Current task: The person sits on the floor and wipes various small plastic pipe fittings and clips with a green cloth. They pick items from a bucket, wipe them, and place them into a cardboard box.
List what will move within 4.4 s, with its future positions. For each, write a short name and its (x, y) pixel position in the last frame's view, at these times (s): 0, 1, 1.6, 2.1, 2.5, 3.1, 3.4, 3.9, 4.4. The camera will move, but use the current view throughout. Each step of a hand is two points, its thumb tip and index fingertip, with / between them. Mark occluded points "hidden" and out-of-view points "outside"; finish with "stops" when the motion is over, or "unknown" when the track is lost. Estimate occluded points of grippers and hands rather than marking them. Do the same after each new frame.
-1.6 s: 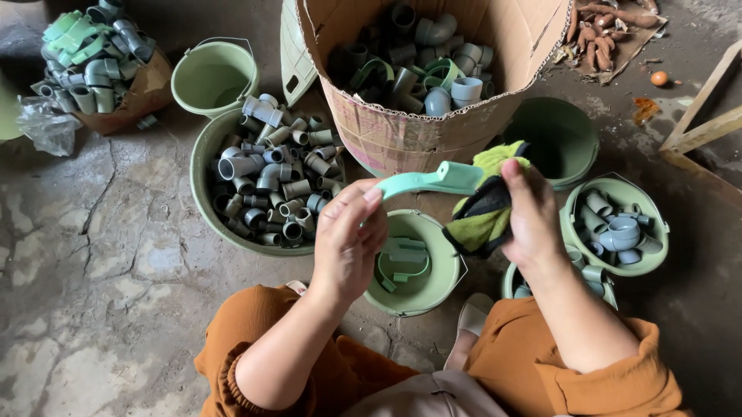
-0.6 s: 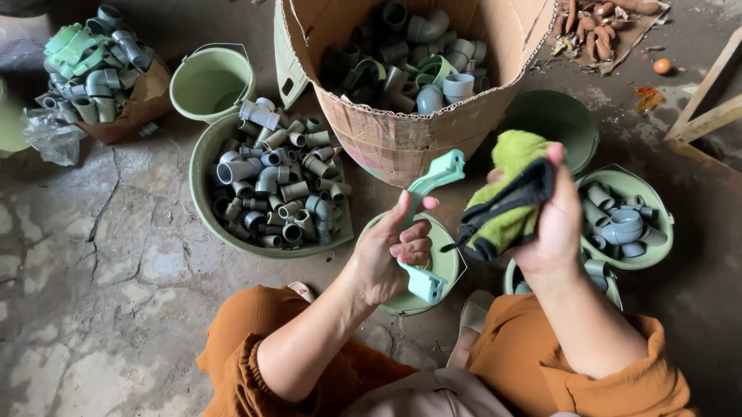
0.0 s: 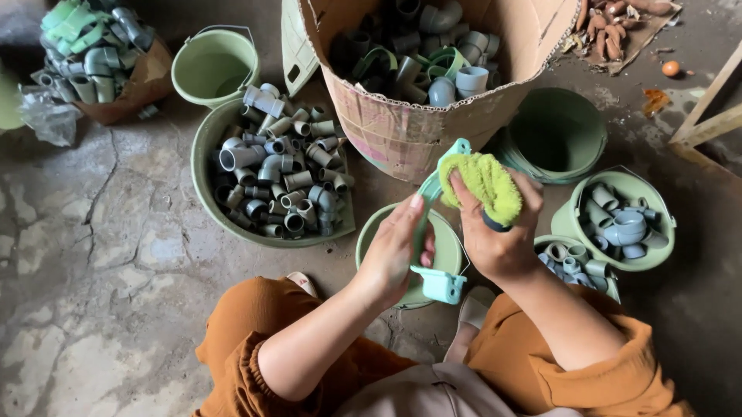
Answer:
green and black cloth: (485, 188) (423, 236) (425, 262) (463, 215) (465, 196) (468, 184) (489, 183) (482, 184) (482, 179)
mint green U-shaped pipe clip: (420, 220) (418, 234) (416, 201) (359, 140) (416, 53) (414, 30) stops
mint green U-shaped pipe clip: (429, 255) (429, 255) (429, 255) (429, 255) (429, 255) (429, 255) (429, 255) (408, 254) (441, 202)
left hand: (416, 197)/(435, 199) (408, 184)/(434, 183) (398, 166)/(421, 162) (361, 121)/(360, 105) (435, 21)/(431, 3) (495, 106)/(500, 94) (407, 263)/(404, 258) (411, 277)/(411, 275) (449, 185)/(451, 203)
right hand: (446, 181)/(457, 177) (411, 269)/(390, 273) (434, 275)/(404, 272) (455, 227)/(440, 228) (464, 211)/(444, 209) (470, 206)/(476, 200) (488, 201)/(483, 211) (489, 201)/(477, 211) (480, 165)/(468, 151)

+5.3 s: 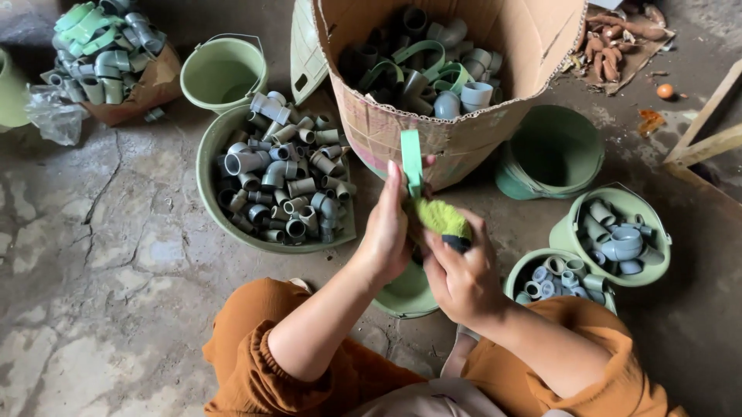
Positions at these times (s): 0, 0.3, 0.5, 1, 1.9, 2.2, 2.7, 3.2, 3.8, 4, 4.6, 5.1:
green and black cloth: (441, 222) (463, 208) (433, 228) (420, 235) (439, 212) (484, 188) (475, 206) (470, 235) (465, 223) (499, 203) (477, 195) (429, 203)
mint green U-shaped pipe clip: (412, 166) (424, 175) (399, 169) (383, 153) (445, 183) (450, 206) (435, 205) (418, 154) (397, 198) (404, 220) (436, 257) (418, 254)
left hand: (394, 165)/(432, 158) (410, 182)/(432, 172) (390, 173)/(415, 155) (397, 182)/(415, 170) (418, 211)/(432, 233) (417, 234)/(431, 247) (390, 207)/(421, 246) (374, 163)/(388, 189) (376, 150)/(374, 190) (387, 150)/(389, 199) (424, 188)/(443, 201) (414, 180)/(436, 187)
right hand: (433, 244)/(424, 231) (448, 224)/(437, 198) (428, 242)/(413, 227) (421, 251)/(430, 218) (426, 234)/(422, 201) (477, 200)/(463, 163) (481, 193)/(460, 170) (446, 215)/(446, 195) (449, 235)/(457, 212) (493, 186)/(503, 159) (456, 209)/(463, 180) (418, 224)/(408, 196)

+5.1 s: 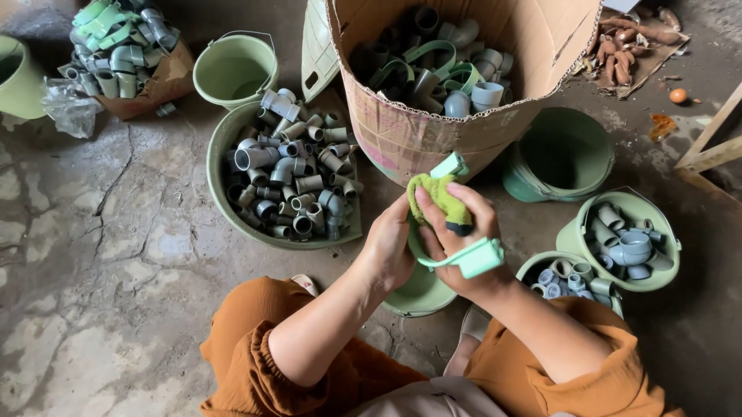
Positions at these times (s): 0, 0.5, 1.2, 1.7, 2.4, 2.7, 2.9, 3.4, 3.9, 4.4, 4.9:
green and black cloth: (439, 202) (444, 195) (420, 184) (433, 191) (452, 278) (466, 290) (484, 299) (497, 209) (510, 186) (566, 156) (568, 152)
mint green U-shaped pipe clip: (427, 253) (444, 249) (437, 223) (445, 231) (422, 238) (397, 256) (388, 235) (378, 64) (438, 58) stops
left hand: (425, 179)/(446, 187) (420, 176)/(454, 179) (395, 177)/(425, 180) (414, 176)/(448, 171) (437, 191)/(451, 197) (439, 197)/(452, 202) (419, 180)/(429, 182) (401, 25)/(381, 13) (474, 28)/(472, 3) (417, 269)/(416, 265) (393, 275)/(387, 267)
right hand: (428, 222)/(418, 194) (429, 220)/(452, 181) (430, 210)/(412, 180) (444, 213)/(431, 186) (444, 273)/(421, 262) (460, 283)/(437, 278) (481, 292)/(455, 290) (484, 195)/(472, 175) (511, 169)/(502, 154) (566, 158)/(565, 138) (571, 156)/(576, 137)

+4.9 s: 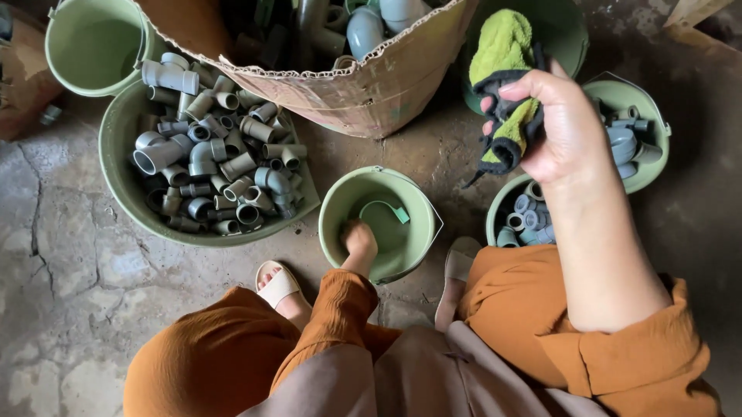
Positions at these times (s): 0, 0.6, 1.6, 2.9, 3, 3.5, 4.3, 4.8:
green and black cloth: (504, 87) (471, 102) (303, 179) (362, 246) (398, 171) (354, 173) (394, 199) (413, 163)
mint green U-shaped pipe clip: (378, 204) (383, 192) (310, 158) (266, 108) (254, 110) (242, 127) (235, 104) (307, 124)
left hand: (365, 237)/(357, 229) (368, 214)/(367, 217) (297, 199)/(316, 202) (241, 176)/(237, 133) (234, 188)/(215, 139) (217, 194)/(205, 152) (209, 191)/(198, 143) (297, 184)/(317, 156)
right hand: (508, 96)/(514, 61) (471, 109)/(467, 61) (327, 197)/(289, 193) (373, 250)/(364, 244) (400, 179)/(391, 130) (367, 211)/(324, 193) (417, 192)/(386, 174) (424, 178)/(420, 113)

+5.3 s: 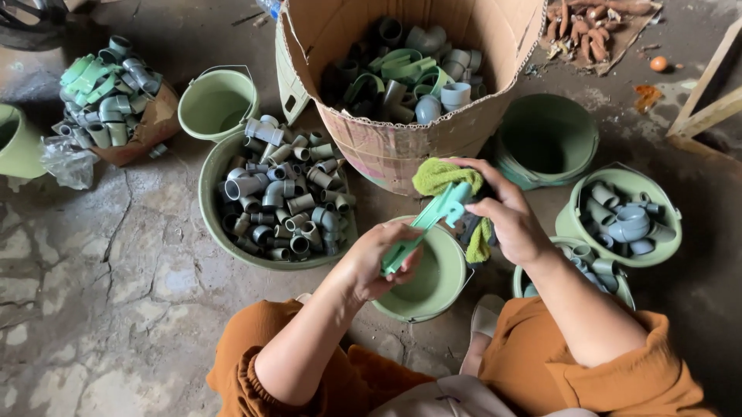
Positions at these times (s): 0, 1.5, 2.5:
green and black cloth: (457, 195) (434, 222) (486, 215)
mint green U-shaped pipe clip: (431, 217) (354, 128) (421, 229)
left hand: (419, 232)/(431, 234) (318, 166)/(336, 192) (431, 240)/(428, 241)
right hand: (464, 214)/(444, 165) (451, 223)/(431, 198) (494, 231)/(475, 206)

